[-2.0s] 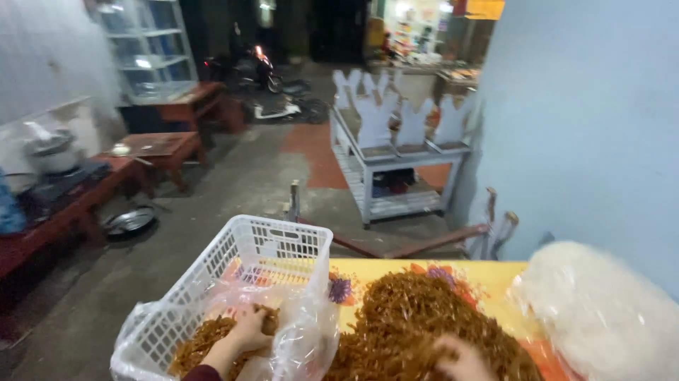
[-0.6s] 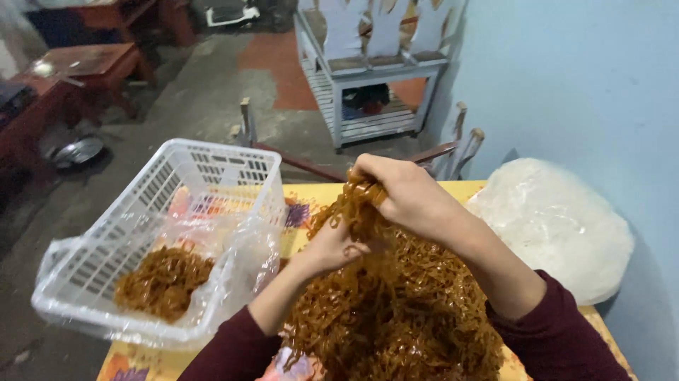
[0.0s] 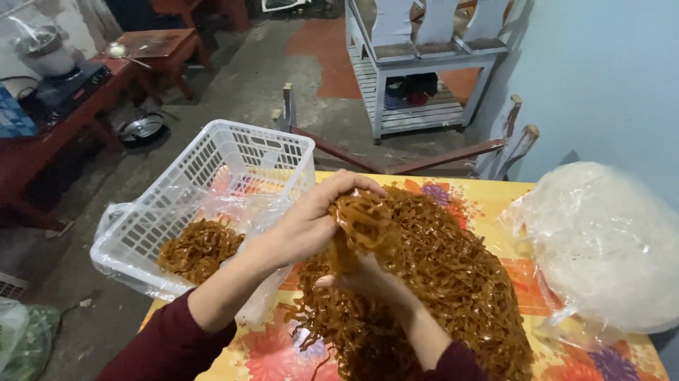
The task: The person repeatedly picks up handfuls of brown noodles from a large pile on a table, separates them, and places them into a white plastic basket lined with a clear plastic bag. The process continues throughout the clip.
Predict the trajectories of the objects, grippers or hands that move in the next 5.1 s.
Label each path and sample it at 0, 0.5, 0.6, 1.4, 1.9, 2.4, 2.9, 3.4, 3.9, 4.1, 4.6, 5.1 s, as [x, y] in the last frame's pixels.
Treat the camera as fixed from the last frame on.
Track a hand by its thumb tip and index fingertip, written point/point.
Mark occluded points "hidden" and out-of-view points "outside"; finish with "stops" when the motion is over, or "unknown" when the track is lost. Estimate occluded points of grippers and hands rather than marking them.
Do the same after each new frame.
handful of brown noodles: [361, 228] [361, 240] [361, 252] [335, 286] [327, 275] [346, 282] [353, 244] [344, 260] [330, 236] [347, 261] [323, 253] [351, 253]
left hand: [350, 209]/[379, 187] [320, 248]/[338, 228] [338, 241]/[345, 229] [335, 291]/[331, 271] [336, 256]/[336, 253] [345, 275]/[351, 263] [358, 246]/[352, 219] [340, 282]/[342, 227] [329, 242]/[315, 224] [333, 268]/[341, 240] [329, 272]/[319, 257] [353, 258]/[341, 250]
right hand: [396, 265]/[390, 214] [388, 241]/[368, 238] [375, 266]/[352, 262] [355, 255]/[335, 237] [341, 292]/[341, 262] [366, 274]/[355, 263] [352, 269]/[360, 245] [383, 206]/[368, 211] [366, 278]/[351, 262] [379, 276]/[364, 272] [331, 277]/[326, 265] [356, 266]/[366, 245]

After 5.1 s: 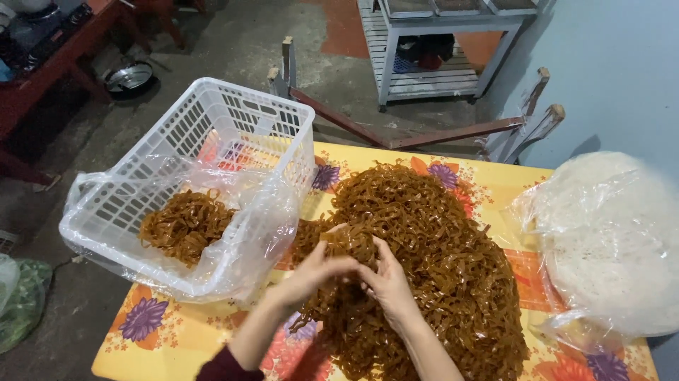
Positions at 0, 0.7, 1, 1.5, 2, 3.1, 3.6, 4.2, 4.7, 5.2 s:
handful of brown noodles: [349, 248] [331, 240] [344, 267] [337, 252] [300, 255] [182, 212] hidden hidden hidden hidden
handful of brown noodles: hidden hidden hidden hidden hidden hidden [374, 231] [412, 208] [300, 184] [242, 19]
left hand: [352, 259]/[339, 241] [344, 263]/[338, 232] [339, 295]/[345, 259] [336, 273]/[332, 236] [313, 284]/[302, 257] [181, 232]/[201, 208] [248, 214]/[261, 160] [383, 202]/[421, 156] [301, 153]/[326, 152] outside
right hand: [354, 264]/[367, 236] [345, 286]/[334, 278] [349, 251]/[346, 250] [378, 302]/[385, 299] [322, 283]/[320, 279] [334, 310]/[344, 260] [383, 231]/[374, 207] [438, 242]/[445, 148] [329, 309]/[333, 297] [383, 296]/[360, 259]

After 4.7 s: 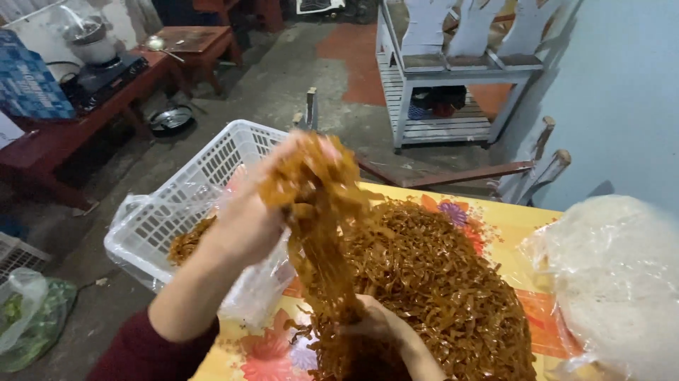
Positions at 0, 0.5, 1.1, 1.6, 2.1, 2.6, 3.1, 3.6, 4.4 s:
handful of brown noodles: [316, 206] [288, 85] [359, 270] [343, 268] [330, 278] [341, 302] [368, 267] [358, 247] [327, 254]
left hand: [319, 174]/[337, 172] [282, 26]/[304, 15] [316, 277]/[341, 248] [345, 264]/[342, 240] [334, 287]/[335, 286] [355, 288]/[361, 286] [352, 278]/[362, 253] [349, 243]/[347, 226] [322, 247]/[315, 241]
right hand: [337, 331]/[340, 320] [388, 321]/[368, 284] [381, 253]/[369, 244] [375, 303]/[367, 308] [338, 306]/[331, 302] [352, 322]/[350, 278] [390, 275]/[387, 265] [368, 295]/[373, 265] [366, 301]/[356, 300]

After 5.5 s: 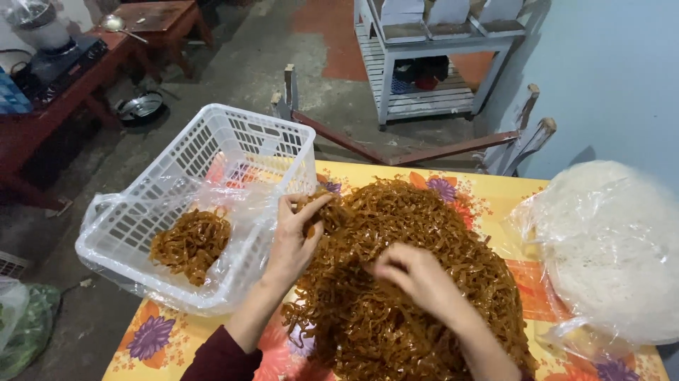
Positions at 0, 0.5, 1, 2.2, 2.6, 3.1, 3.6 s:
handful of brown noodles: [324, 215] [335, 226] [363, 227] [334, 229] [338, 220] [343, 272] [295, 231]
left hand: [321, 225]/[329, 198] [333, 234]/[331, 202] [357, 218]/[351, 201] [335, 233]/[335, 209] [346, 234]/[336, 211] [339, 271]/[351, 260] [301, 237]/[287, 219]
right hand: [379, 274]/[379, 277] [324, 204]/[326, 203] [350, 271]/[381, 216] [353, 241]/[348, 235] [354, 227]/[347, 198] [352, 273]/[338, 264] [320, 254]/[313, 242]

